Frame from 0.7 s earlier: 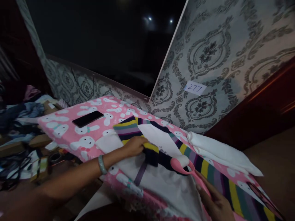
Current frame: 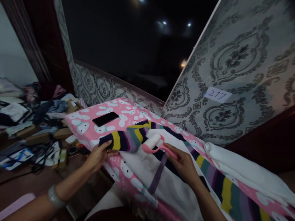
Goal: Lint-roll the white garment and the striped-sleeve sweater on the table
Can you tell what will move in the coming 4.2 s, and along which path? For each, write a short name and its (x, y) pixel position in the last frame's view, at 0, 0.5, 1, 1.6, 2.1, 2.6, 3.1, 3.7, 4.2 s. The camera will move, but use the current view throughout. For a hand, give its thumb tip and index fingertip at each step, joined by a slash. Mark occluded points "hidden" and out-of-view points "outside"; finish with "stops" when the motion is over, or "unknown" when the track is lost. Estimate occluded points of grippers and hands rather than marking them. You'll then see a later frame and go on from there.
pink lint roller: (158, 145) (139, 138) (127, 144) (134, 141) (149, 153) (134, 121) (163, 144) (247, 185) outside
striped-sleeve sweater: (165, 158) (165, 159) (166, 161) (167, 162) (166, 151) (169, 153) (167, 156) (179, 156) (172, 155)
left hand: (115, 142)/(116, 140) (113, 151)/(111, 149) (107, 150)/(104, 151) (109, 153)/(107, 153) (107, 148)/(106, 145) (97, 138)/(95, 137) (106, 120)/(107, 118) (169, 93)/(170, 92) (192, 148)/(191, 147)
right hand: (166, 153)/(162, 144) (147, 143)/(143, 135) (138, 146)/(132, 138) (141, 150)/(136, 141) (159, 156)/(153, 148) (140, 127)/(138, 121) (171, 151)/(168, 141) (258, 207)/(253, 193) outside

